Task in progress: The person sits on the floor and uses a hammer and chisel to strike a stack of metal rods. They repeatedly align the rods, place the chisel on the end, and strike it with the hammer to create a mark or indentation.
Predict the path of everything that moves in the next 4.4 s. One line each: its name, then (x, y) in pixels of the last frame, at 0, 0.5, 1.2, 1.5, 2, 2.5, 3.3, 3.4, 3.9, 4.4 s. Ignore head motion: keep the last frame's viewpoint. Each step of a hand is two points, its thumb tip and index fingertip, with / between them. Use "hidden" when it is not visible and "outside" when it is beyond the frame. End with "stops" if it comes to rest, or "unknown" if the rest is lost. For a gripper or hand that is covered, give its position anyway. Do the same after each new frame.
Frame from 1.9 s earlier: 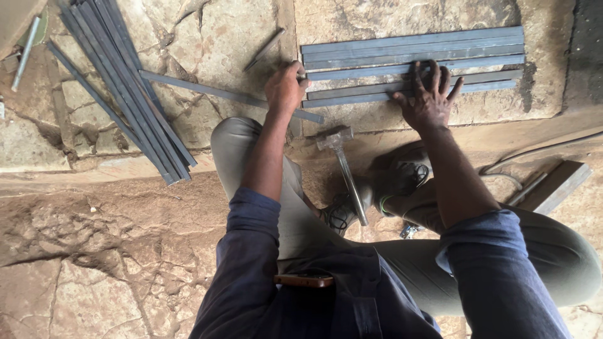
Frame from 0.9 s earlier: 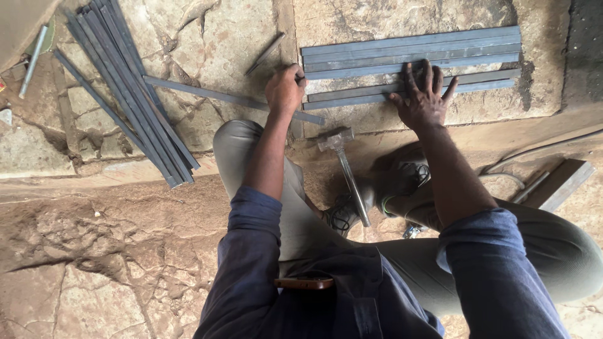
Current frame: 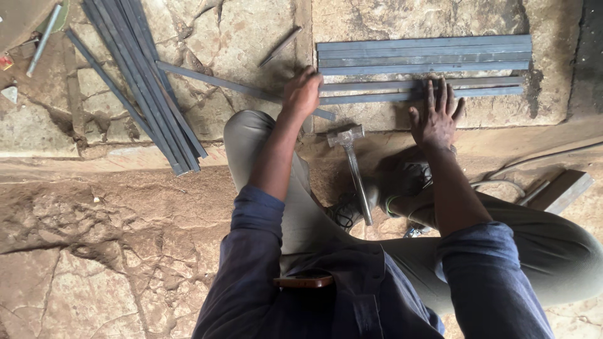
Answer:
flat blue-grey metal strip: (419, 96) (419, 96) (415, 94) (419, 98) (416, 98) (419, 93) (428, 87) stops
left hand: (313, 81)/(318, 81) (318, 83)/(314, 76) (318, 99)/(312, 90) (317, 105)/(315, 98) (308, 94)/(310, 83) (317, 91)/(314, 81) (352, 92)/(345, 42) (363, 96)/(359, 41) (371, 93)/(365, 43) (312, 52)/(295, 24)
right hand: (410, 107)/(431, 79) (409, 100)/(432, 74) (423, 104)/(430, 84) (425, 101)/(440, 89) (424, 102)/(438, 97) (426, 98)/(451, 88) (431, 92)/(449, 87) (416, 106)/(429, 103) (357, 162)/(372, 153) (344, 164)/(347, 160)

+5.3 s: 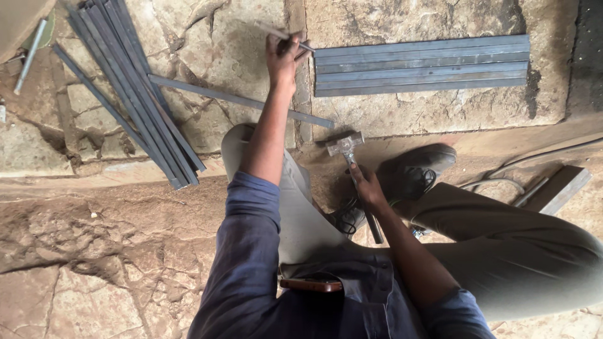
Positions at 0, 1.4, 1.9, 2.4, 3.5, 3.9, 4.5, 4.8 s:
steel-handled hammer: (358, 180) (357, 182) (368, 177) (535, 66) (383, 154) (382, 155) (381, 158) (418, 112)
small steel chisel: (288, 38) (294, 37) (299, 36) (322, 47) (301, 44) (303, 43) (307, 46) (318, 50)
left hand: (294, 36)/(289, 31) (304, 43)/(296, 33) (310, 43)/(305, 33) (324, 50)/(327, 38) (309, 48)/(297, 33) (312, 49)/(306, 37) (316, 51)/(312, 41) (322, 53)/(325, 46)
right hand: (353, 165)/(349, 172) (356, 168)/(356, 181) (367, 163)/(360, 182) (490, 84)/(472, 76) (372, 149)/(382, 155) (371, 149)/(381, 158) (370, 150)/(378, 159) (415, 126)/(417, 117)

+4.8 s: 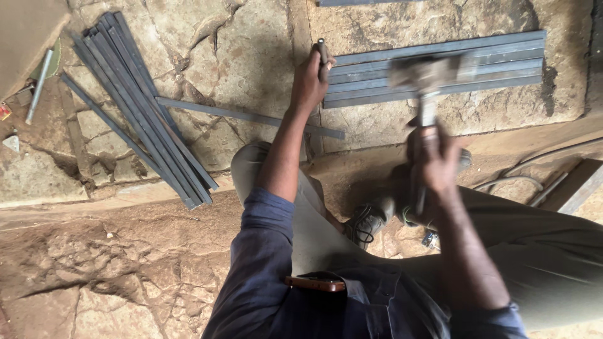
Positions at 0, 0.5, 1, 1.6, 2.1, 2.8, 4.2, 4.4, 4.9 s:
steel-handled hammer: (427, 118) (384, 79) (401, 146) (402, 149) (402, 150) (423, 127) (401, 143) stops
small steel chisel: (323, 59) (330, 64) (303, 55) (308, 59) (308, 59) (321, 61) (306, 63) stops
left hand: (327, 61)/(329, 54) (331, 58)/(335, 54) (313, 59)/(310, 52) (317, 63)/(314, 55) (317, 63)/(316, 55) (327, 67)/(328, 58) (316, 67)/(313, 59) stops
right hand: (425, 132)/(427, 122) (372, 93)/(380, 105) (394, 144)/(398, 158) (397, 143)/(393, 158) (397, 144)/(393, 158) (423, 137)/(417, 141) (391, 141)/(395, 155) stops

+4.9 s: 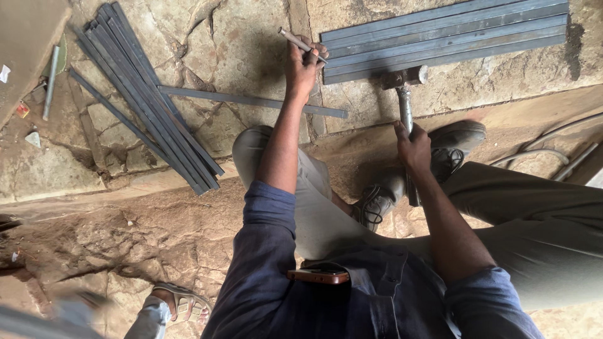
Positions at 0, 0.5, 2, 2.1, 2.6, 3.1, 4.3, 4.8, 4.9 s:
steel-handled hammer: (408, 123) (410, 115) (410, 119) (411, 119) (411, 120) (411, 120) (388, 108) (411, 120) (412, 120)
small steel chisel: (303, 46) (312, 45) (296, 52) (298, 50) (302, 51) (303, 51) (308, 58) (296, 61) (299, 59)
left hand: (313, 49)/(310, 41) (322, 50)/(321, 41) (307, 53)/(302, 45) (309, 52)/(306, 46) (314, 54)/(313, 49) (315, 55)/(315, 49) (311, 53)/(315, 53) (307, 60)/(303, 54) (311, 60)/(307, 54)
right hand: (397, 122)/(400, 135) (408, 120)/(405, 133) (394, 128)/(407, 138) (394, 128)/(406, 137) (394, 127)/(406, 138) (394, 129)/(404, 138) (378, 124)/(388, 133) (400, 119)/(402, 136) (400, 120)/(402, 136)

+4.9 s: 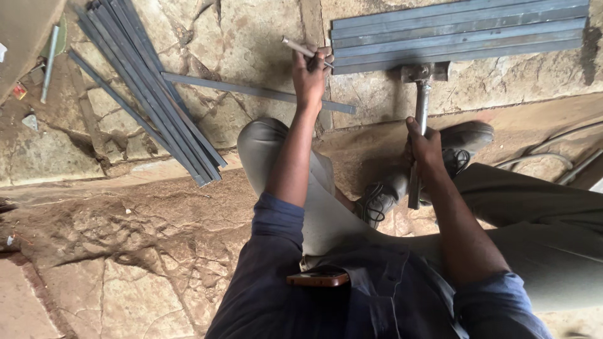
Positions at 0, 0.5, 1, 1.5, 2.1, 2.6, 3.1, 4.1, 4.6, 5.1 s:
steel-handled hammer: (421, 120) (422, 120) (423, 121) (489, 89) (410, 108) (432, 137) (436, 138) (444, 147) (499, 121) outside
small steel chisel: (307, 53) (313, 52) (314, 52) (334, 51) (313, 45) (337, 66) (351, 70) (342, 91) (334, 109) hidden
left hand: (319, 53)/(315, 48) (325, 55)/(322, 50) (326, 55)/(323, 50) (341, 54)/(341, 49) (326, 49)/(323, 43) (345, 91)/(330, 76) (358, 97)/(345, 73) (334, 17)/(322, 11) (293, 124)/(304, 124) (291, 110)/(292, 118)
right hand: (409, 119)/(410, 136) (409, 120)/(409, 136) (409, 120)/(410, 137) (478, 105)/(450, 113) (398, 119)/(408, 131) (421, 119)/(411, 131) (425, 122)/(425, 113) (416, 142)/(435, 114) (482, 75)/(479, 80) outside/(602, 39)

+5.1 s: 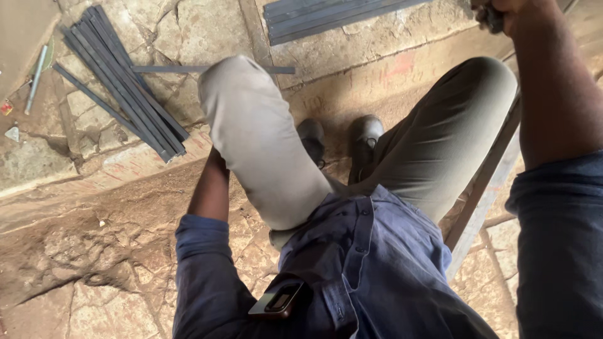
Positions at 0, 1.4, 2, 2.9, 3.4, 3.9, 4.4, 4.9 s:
steel-handled hammer: (492, 14) outside stops
small steel chisel: hidden (341, 32) (332, 22) (315, 22) (311, 24) (314, 21) (319, 29) (317, 32)
flat dark grey metal strip: (359, 13) (359, 13) (368, 9) (369, 1) (363, 5) (364, 1) (363, 5) (361, 7)
flat blue-grey metal strip: (360, 19) (360, 19) (370, 15) (370, 5) (365, 10) (366, 8) (364, 11) (363, 16)
left hand: (239, 82)/(242, 92) (351, 53)/outside (340, 45)/outside (320, 27)/(315, 20) (312, 27)/(310, 19) (320, 26)/(313, 18) (325, 40)/(318, 27) (321, 37)/(316, 30)
right hand: outside (509, 45)/(531, 16) (389, 19)/outside (364, 24)/outside (372, 19)/outside (368, 34)/(377, 0) (372, 30)/(378, 0) (387, 24)/(382, 12)

